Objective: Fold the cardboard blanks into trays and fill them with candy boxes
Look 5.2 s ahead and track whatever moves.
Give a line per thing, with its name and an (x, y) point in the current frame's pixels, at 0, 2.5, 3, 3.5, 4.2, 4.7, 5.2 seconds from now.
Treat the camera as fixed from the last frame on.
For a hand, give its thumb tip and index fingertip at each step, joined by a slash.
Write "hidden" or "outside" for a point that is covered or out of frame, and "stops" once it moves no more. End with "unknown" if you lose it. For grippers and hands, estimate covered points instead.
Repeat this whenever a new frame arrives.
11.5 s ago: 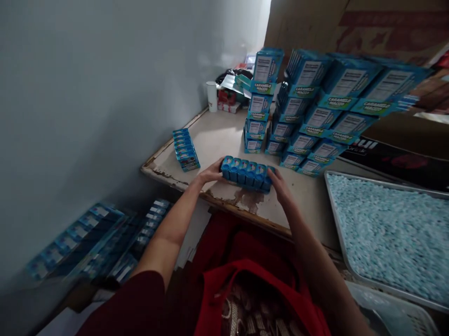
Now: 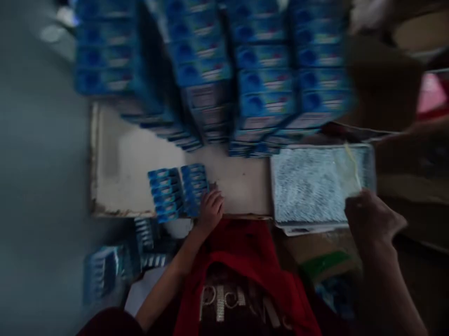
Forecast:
tray of blue candy boxes: (195, 189) hidden hidden (229, 225) stops
stack of plastic bags: (347, 173) (288, 183) stops
clear plastic bag: hidden hidden hidden (246, 195) (231, 199) (230, 176) (232, 186)
right hand: (348, 195)/(343, 190) (295, 214)/(289, 209) (285, 214)/(281, 209) (245, 196)/(247, 195) (237, 189)/(245, 191) (227, 192)/(232, 191) (240, 200)/(241, 200)

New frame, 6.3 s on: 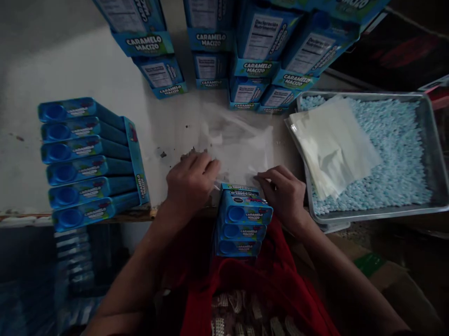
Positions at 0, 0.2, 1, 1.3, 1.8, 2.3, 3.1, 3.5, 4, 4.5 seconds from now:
tray of blue candy boxes: (242, 220) (242, 220) (242, 220) (242, 220) (242, 220) (242, 220) (242, 220) (242, 220) (237, 214) (196, 197)
clear plastic bag: (237, 147) (243, 143) (203, 127) (173, 104) (237, 140) (241, 151) (246, 150) (250, 150) (230, 140) (211, 108)
left hand: (212, 162)/(212, 171) (223, 157)/(219, 157) (181, 117)/(179, 124) (143, 133)/(136, 121) (220, 174)/(213, 179) (213, 184)/(210, 187) (211, 213)/(216, 212) (214, 210)/(219, 206) (208, 181)/(199, 171) (176, 200)/(150, 155)
right hand: (262, 173)/(258, 176) (280, 168)/(275, 169) unknown

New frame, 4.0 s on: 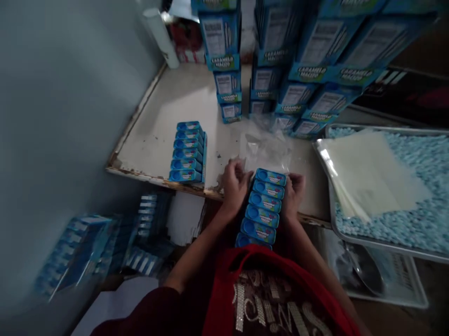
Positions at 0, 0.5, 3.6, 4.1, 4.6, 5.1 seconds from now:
tray of blue candy boxes: (262, 209) (236, 184) hidden (201, 137) stops
clear plastic bag: (265, 149) (257, 130) hidden hidden hidden hidden
holographic sticker sheet: hidden hidden hidden hidden (135, 13) (157, 104)
empty teal cardboard tray: hidden hidden outside outside (216, 1) (216, 1)
left hand: (247, 172)/(241, 167) (230, 173)/(219, 151) unknown
right hand: (287, 176)/(288, 179) (262, 140)/(262, 147) unknown

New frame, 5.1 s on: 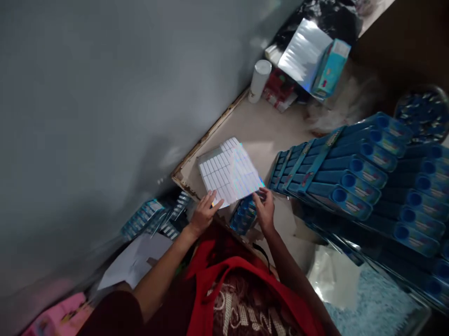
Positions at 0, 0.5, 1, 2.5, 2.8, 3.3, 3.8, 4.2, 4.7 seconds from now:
holographic sticker sheet: (230, 173) (226, 177) (196, 157) (243, 213) (221, 225) (225, 205) (220, 214) (217, 222) (189, 188)
left hand: (211, 210)/(224, 202) (203, 166)/(197, 164) (208, 180)/(209, 175) unknown
right hand: (255, 192)/(259, 189) (233, 144)/(244, 140) (210, 175)/(216, 172) (256, 193)/(249, 177) (246, 195)/(249, 191) (249, 181)/(249, 186) (222, 188)/(221, 181) (222, 199)/(219, 194) (227, 189)/(230, 191)

